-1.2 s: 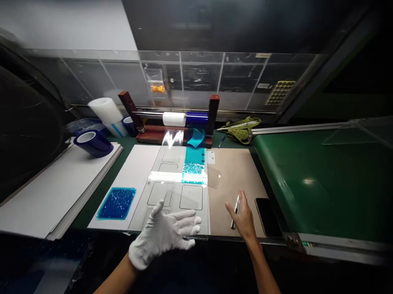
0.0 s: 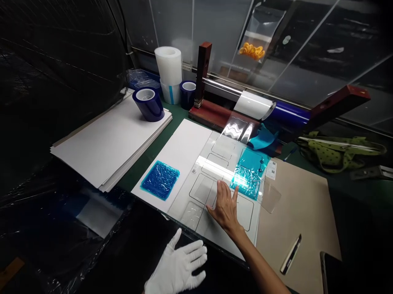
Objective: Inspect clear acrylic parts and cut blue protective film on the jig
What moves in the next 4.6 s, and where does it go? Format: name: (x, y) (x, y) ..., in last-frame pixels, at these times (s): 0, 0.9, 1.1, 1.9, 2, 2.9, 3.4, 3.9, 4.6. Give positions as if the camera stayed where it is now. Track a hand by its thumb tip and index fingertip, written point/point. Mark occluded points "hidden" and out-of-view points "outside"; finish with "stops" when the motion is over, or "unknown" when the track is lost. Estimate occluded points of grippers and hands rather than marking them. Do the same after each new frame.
clear acrylic plate: (270, 197) (266, 190) (246, 183) (291, 273) (295, 279) (305, 285) (285, 289) (293, 254) (261, 249)
left hand: (184, 239)/(200, 239) (189, 233)/(205, 234) (189, 226)/(210, 232) outside outside outside outside outside outside
right hand: (208, 199)/(218, 181) (253, 185)/(267, 180) (261, 177)/(263, 179) outside outside outside outside unknown

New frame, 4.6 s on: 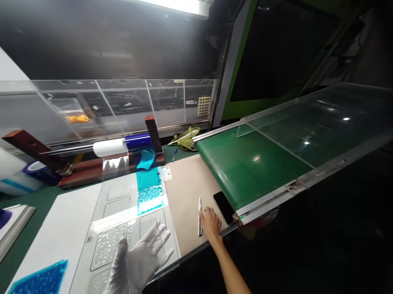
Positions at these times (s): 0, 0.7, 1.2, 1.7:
metal utility knife: (200, 217) (166, 266) (157, 284) (154, 287)
clear acrylic plate: (143, 250) outside outside outside
left hand: (167, 246)/(167, 226) outside/(134, 243) outside/(123, 250) outside/(131, 244)
right hand: (203, 215)/(203, 213) (159, 274)/(150, 283) outside/(141, 284) outside

